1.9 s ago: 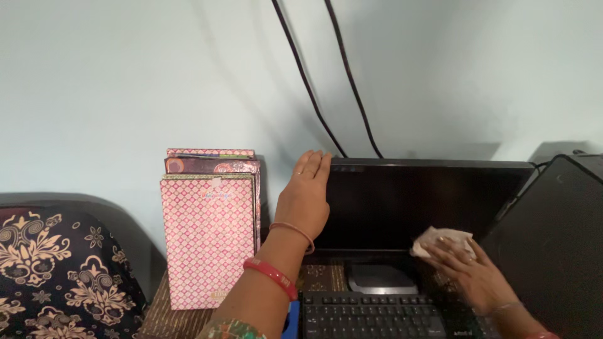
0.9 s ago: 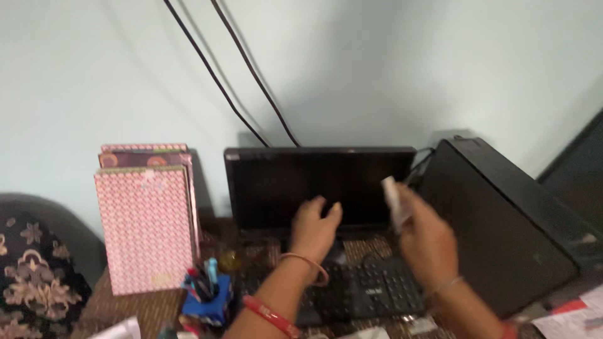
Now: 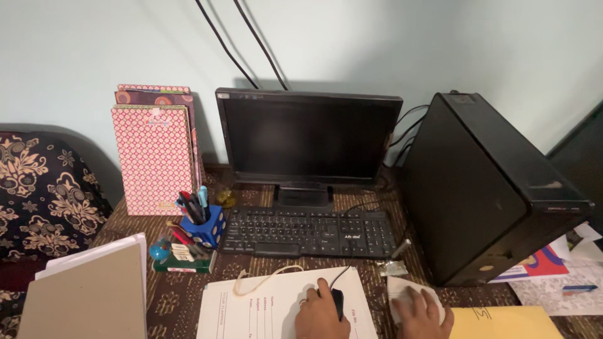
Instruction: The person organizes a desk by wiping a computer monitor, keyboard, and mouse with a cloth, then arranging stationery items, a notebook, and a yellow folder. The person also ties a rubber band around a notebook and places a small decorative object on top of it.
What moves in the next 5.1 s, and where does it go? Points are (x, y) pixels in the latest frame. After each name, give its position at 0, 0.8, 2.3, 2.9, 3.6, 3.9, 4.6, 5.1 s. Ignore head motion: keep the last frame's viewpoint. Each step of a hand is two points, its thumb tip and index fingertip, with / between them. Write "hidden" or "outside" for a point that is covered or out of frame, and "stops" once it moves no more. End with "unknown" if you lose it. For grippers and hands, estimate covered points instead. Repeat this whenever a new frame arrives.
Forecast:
white cloth: (411, 295) (431, 320) stops
black computer mouse: (335, 303) (341, 305) (341, 305) (345, 301) (350, 295) (350, 280) (360, 276) (370, 277)
white file folder with tie string: (278, 311) (278, 311) (278, 311) (278, 311) (274, 324) (270, 330) (280, 333) (278, 331)
left hand: (344, 321)/(320, 287) (320, 299)/(301, 278) (301, 307)/(278, 274) (229, 329)/(189, 336) (223, 308)/(211, 303) (222, 312)/(211, 292) (222, 315)/(215, 308) (221, 315)/(213, 309)
right hand: (401, 319)/(393, 301) (387, 278)/(405, 263) (408, 305)/(430, 284) (332, 316)/(335, 284) (346, 308)/(358, 280) (347, 292)/(364, 267) (360, 287)/(376, 268) (367, 288)/(388, 275)

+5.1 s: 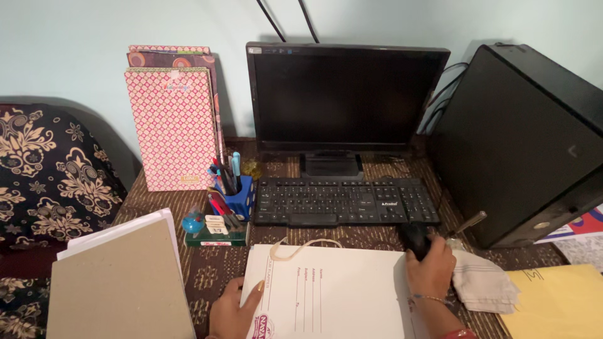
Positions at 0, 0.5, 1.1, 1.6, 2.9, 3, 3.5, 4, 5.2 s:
white file folder with tie string: (328, 298) (328, 298) (329, 304) (322, 311) (342, 311) (362, 305) (446, 321) (433, 296) (329, 214)
left hand: (260, 287)/(248, 283) (260, 288)/(250, 285) (247, 296)/(241, 287) (244, 306)/(236, 288) outside/(193, 324) outside/(188, 326) outside outside (192, 146)/(203, 139)
right hand: (409, 252)/(431, 237) (410, 255)/(431, 238) (403, 310)/(417, 284) (386, 322)/(394, 284) (376, 287)/(384, 291) (413, 287)/(419, 295) outside outside (583, 100)/(549, 104)

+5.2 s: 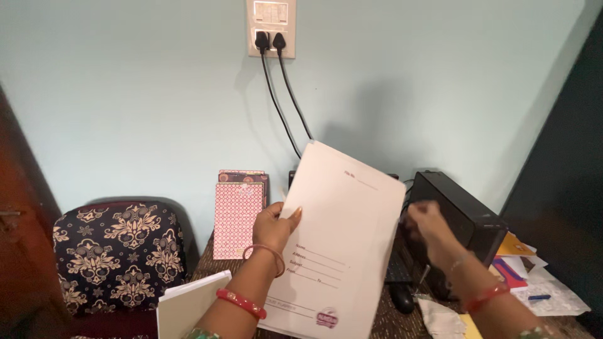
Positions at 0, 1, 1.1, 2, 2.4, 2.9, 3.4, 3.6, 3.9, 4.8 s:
white file folder with tie string: (334, 245) (336, 319) (335, 325) (331, 329) stops
left hand: (302, 212)/(300, 211) (304, 308)/(290, 299) (299, 311)/(289, 302) (335, 291)/(339, 280) (325, 305)/(323, 302) (323, 305)/(322, 304) (327, 313)/(324, 313) (320, 314)/(314, 314) (309, 317)/(304, 317) (327, 314)/(330, 314)
right hand: (409, 204)/(408, 205) (384, 290)/(386, 295) (384, 289)/(385, 293) (341, 270)/(334, 262) (344, 304)/(338, 298) (334, 328)/(334, 319) (349, 308)/(348, 309) (350, 305)/(352, 307) (356, 317)/(355, 318) (323, 301)/(321, 300)

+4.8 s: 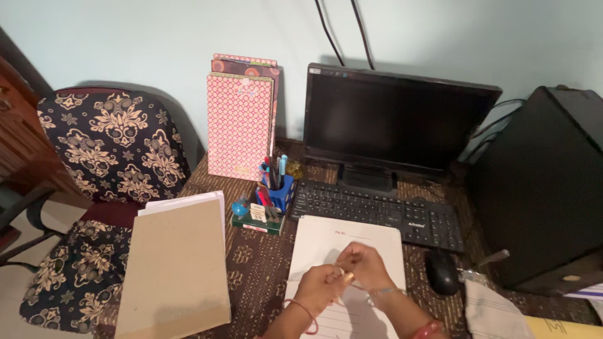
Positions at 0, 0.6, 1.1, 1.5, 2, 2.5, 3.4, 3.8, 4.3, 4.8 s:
left hand: (344, 282)/(347, 282) (336, 280)/(334, 277) (342, 281)/(343, 283) (323, 290)/(323, 278) (327, 292)/(324, 284) (344, 292)/(335, 289) (331, 288)/(321, 290) (291, 287)/(279, 279) (313, 295)/(318, 293) outside/(339, 324)
right hand: (341, 265)/(338, 263) (343, 281)/(341, 278) (348, 284)/(350, 280) (369, 291)/(367, 287) (361, 291)/(357, 283) (341, 279)/(341, 279) (358, 289)/(358, 287) (398, 299)/(408, 287) (415, 288)/(413, 275) (452, 286)/(448, 277)

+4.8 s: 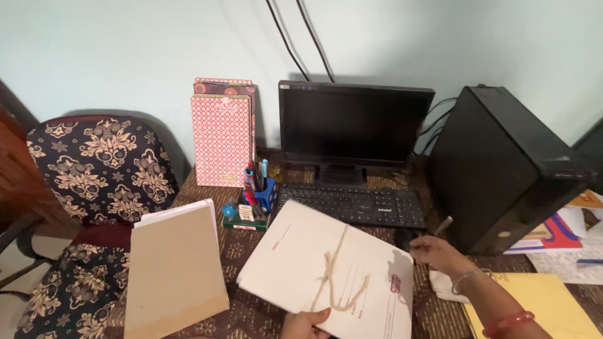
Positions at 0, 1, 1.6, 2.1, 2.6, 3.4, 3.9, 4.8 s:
white cloth: (446, 286) (446, 286) (446, 286) (458, 277) (460, 276) (392, 266) (353, 267) (354, 263)
metal hole punch: (438, 231) (438, 231) (438, 231) (438, 231) (438, 231) (438, 231) (438, 231) (442, 248)
left hand: (325, 309)/(323, 297) (337, 322)/(335, 332) (303, 298)/(264, 259) (309, 298)/(273, 260) (313, 297)/(275, 271) (335, 273)/(315, 253) (345, 259)/(343, 248) (362, 285)/(346, 247)
right hand: (412, 252)/(410, 247) (424, 282)/(425, 278) (395, 287)/(400, 275) (407, 265)/(435, 261) (417, 262)/(443, 257) (400, 261)/(406, 247) (405, 257)/(412, 248) (436, 258)/(441, 246)

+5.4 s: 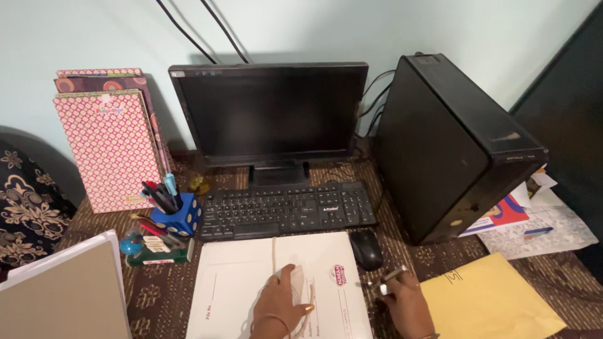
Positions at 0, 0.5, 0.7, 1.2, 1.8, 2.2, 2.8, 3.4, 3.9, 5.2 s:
white cloth: (297, 287) (297, 291) (295, 294) (301, 299) (296, 317) (291, 315) (263, 281) (263, 271) (263, 271) (139, 249)
green pen stand with blue globe: (158, 250) (158, 250) (158, 250) (158, 250) (158, 250) (158, 250) (158, 250) (159, 255) (173, 248) (47, 201)
left hand: (311, 309)/(289, 265) (312, 312)/(290, 268) (304, 303)/(288, 269) (287, 291)/(287, 279) (277, 321)/(277, 300) (280, 307)/(272, 297) (161, 279)/(153, 268) (144, 273)/(139, 246) (159, 272)/(157, 249) (28, 255)/(50, 224)
right hand: (383, 296)/(384, 283) (377, 297)/(379, 276) (391, 296)/(398, 285) (323, 294)/(332, 283) (378, 295)/(413, 281) (352, 305)/(383, 291) (241, 284)/(232, 260) (182, 268)/(184, 240) (234, 267)/(248, 234) (161, 289)/(123, 259)

